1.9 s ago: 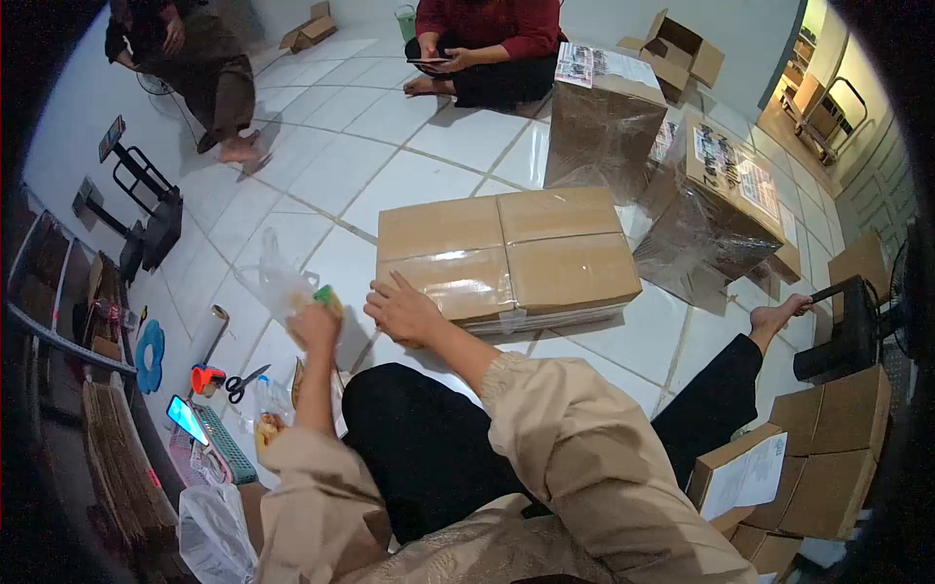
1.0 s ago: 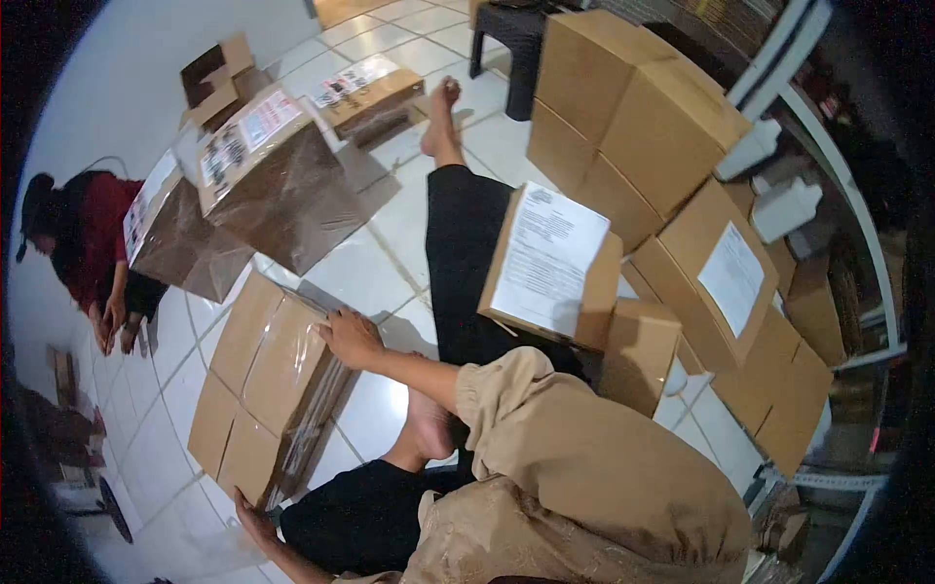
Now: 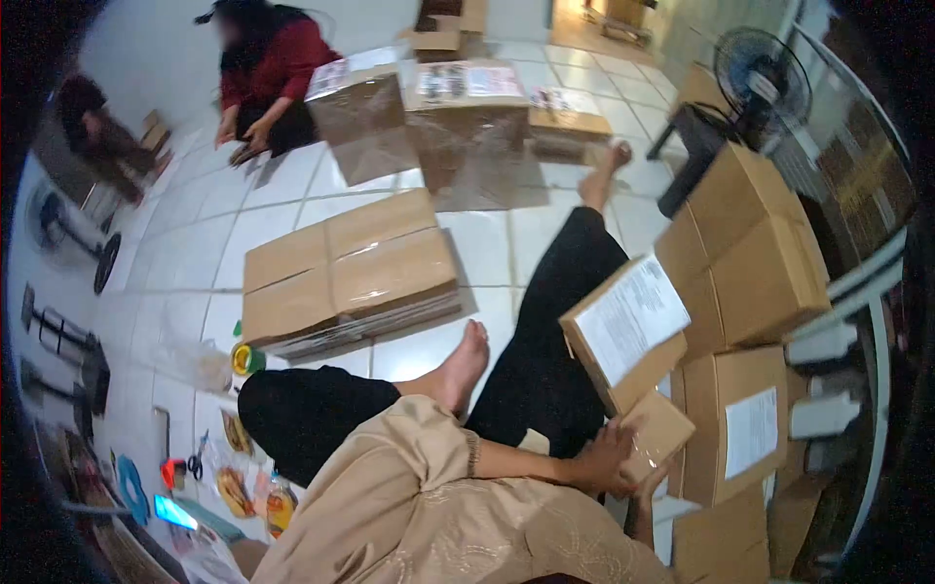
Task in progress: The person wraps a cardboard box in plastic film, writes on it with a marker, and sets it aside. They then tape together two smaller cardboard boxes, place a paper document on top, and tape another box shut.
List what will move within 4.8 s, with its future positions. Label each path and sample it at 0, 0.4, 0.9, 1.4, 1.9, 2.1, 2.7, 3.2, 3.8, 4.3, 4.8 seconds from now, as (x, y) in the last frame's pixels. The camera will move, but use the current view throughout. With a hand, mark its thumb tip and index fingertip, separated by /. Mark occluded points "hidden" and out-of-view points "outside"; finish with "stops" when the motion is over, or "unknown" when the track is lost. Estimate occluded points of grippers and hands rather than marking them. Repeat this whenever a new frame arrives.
small taped cardboard box: (653, 435) (649, 433) (394, 236) (367, 219) (364, 220) stops
flat square cardboard box: (628, 333) (628, 333) (627, 335) (619, 292) (417, 238) (365, 250) (372, 285) (357, 362) (310, 356) (232, 303) (272, 275)
white printed paper document: (633, 318) (633, 318) (628, 313) (620, 269) (378, 216) (319, 253) (331, 328) (322, 406) (282, 385) (208, 312) (249, 270)
left hand: (634, 496)/(637, 418) (624, 474)/(615, 387) (346, 266)/(351, 232) (324, 223)/(341, 219) (273, 260)/(301, 229) (259, 303)/(288, 266) (284, 311)/(273, 288) (295, 358)/(263, 272) (220, 413)/(234, 370) (191, 339)/(200, 327) (232, 290)/(237, 288)
right hand: (673, 455)/(659, 443) (714, 440)/(699, 425) (646, 381)/(634, 378) (646, 358)/(631, 344) (491, 276)/(477, 263) (433, 294)/(435, 266) (440, 342)/(457, 290) (441, 384)/(433, 331) (378, 375)/(379, 337) (325, 250)/(329, 213) (374, 199)/(385, 165)

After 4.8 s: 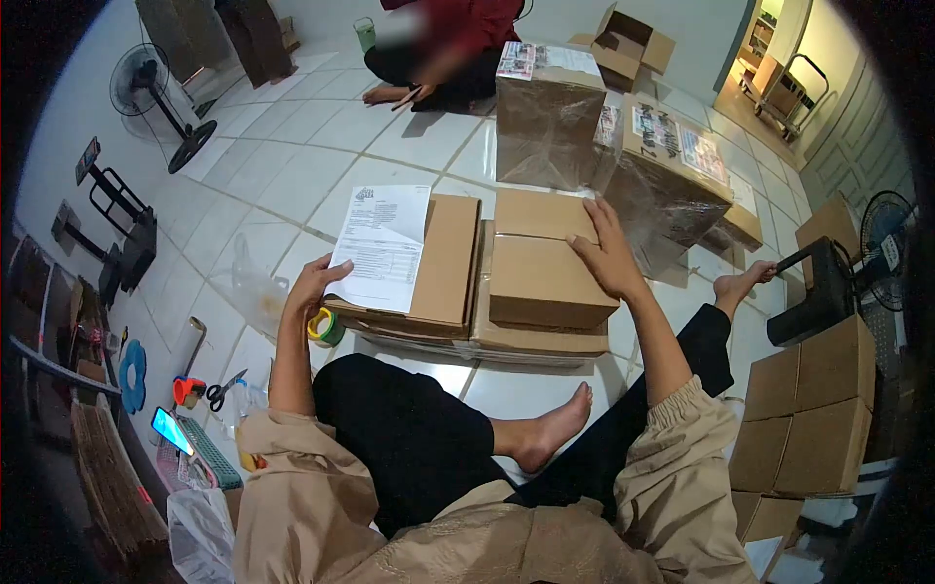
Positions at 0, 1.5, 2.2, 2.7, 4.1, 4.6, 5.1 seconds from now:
small taped cardboard box: (548, 258) (606, 291) (553, 260) (543, 260) hidden hidden hidden
flat square cardboard box: (406, 263) (416, 259) (406, 264) (411, 264) (438, 291) stops
white printed paper document: (380, 247) (387, 246) (377, 252) (383, 253) (411, 279) stops
left hand: (351, 262)/(353, 258) (564, 420)/(573, 351) (328, 249)/(353, 253) (339, 237)/(365, 238) (362, 216)/(393, 219) (379, 218)/(405, 220) (371, 219)/(390, 217)
right hand: (571, 240)/(589, 202) (647, 337)/(672, 312) (608, 280)/(609, 236) (598, 279)/(595, 238) unknown

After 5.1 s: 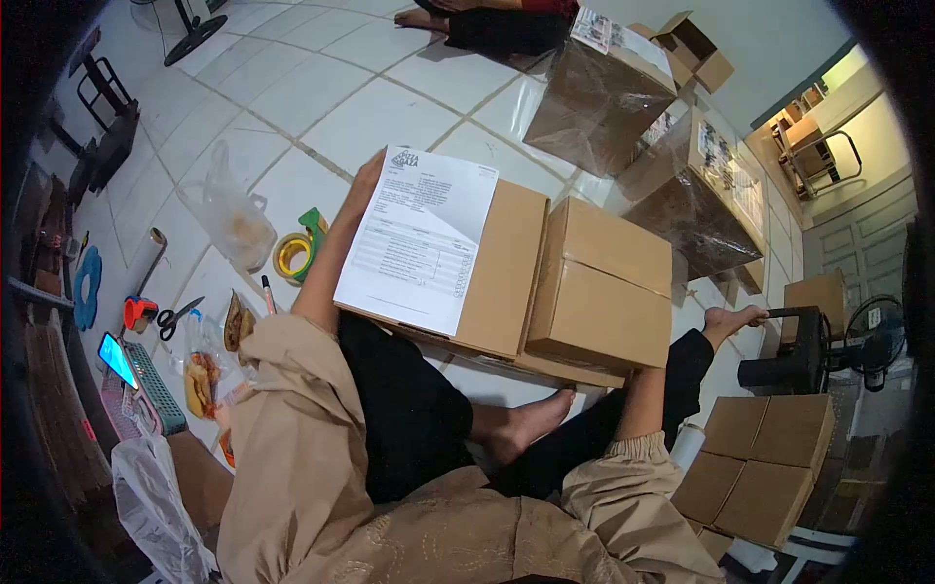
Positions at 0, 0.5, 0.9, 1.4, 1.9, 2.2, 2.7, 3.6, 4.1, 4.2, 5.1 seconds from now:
flat square cardboard box: (446, 255) (451, 255) (451, 255) (451, 255) (451, 255) (451, 255) (451, 255) (466, 266) (461, 265) (459, 268) (412, 268)
white printed paper document: (416, 239) (415, 239) (416, 236) (399, 279) (390, 252) (364, 270) (333, 434) (357, 410) stops
left hand: (389, 152)/(409, 154) (398, 190)/(384, 162) (400, 213)/(394, 196) (377, 241)/(381, 240) (388, 261)/(388, 220) (321, 252)/(331, 222) (329, 440)/(310, 388) (409, 220)/(403, 195) (408, 218)/(400, 191) (409, 218)/(402, 190) (364, 222)/(382, 198)

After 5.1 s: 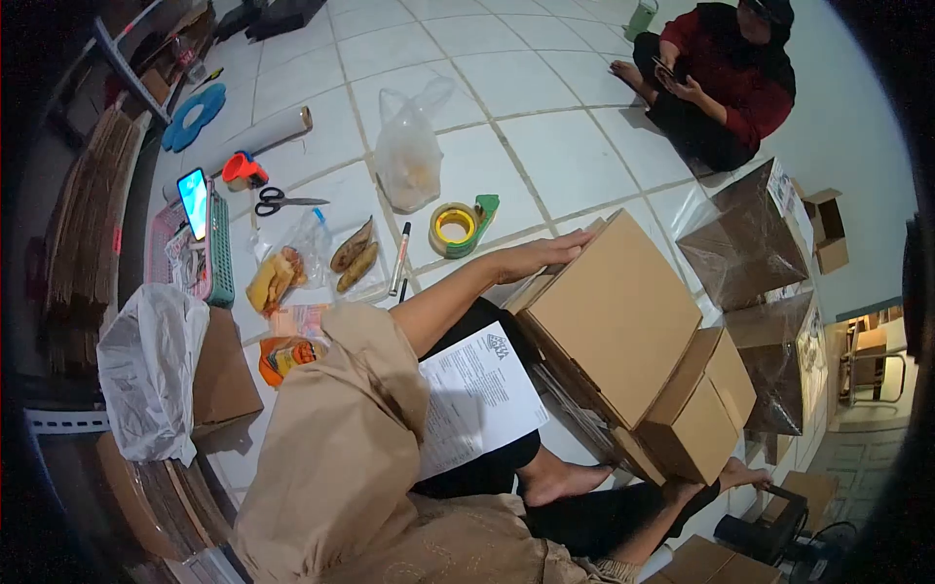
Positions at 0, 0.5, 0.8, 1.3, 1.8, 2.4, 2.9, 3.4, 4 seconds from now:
green and yellow tape dispenser: (460, 226) (460, 226) (460, 226) (460, 226) (460, 226) (475, 182) (718, 551) (728, 534) (799, 459)
flat square cardboard box: (611, 318) (612, 317) (613, 316) (626, 318) (629, 323) (637, 315) stops
right hand: (708, 468)/(710, 451) (711, 465)/(713, 447) (711, 463)/(713, 445) (706, 465)/(703, 449) (686, 462)/(682, 445) (698, 491)/(698, 476) (705, 556)/(722, 526) (718, 526)/(722, 517) (694, 432)/(687, 431)

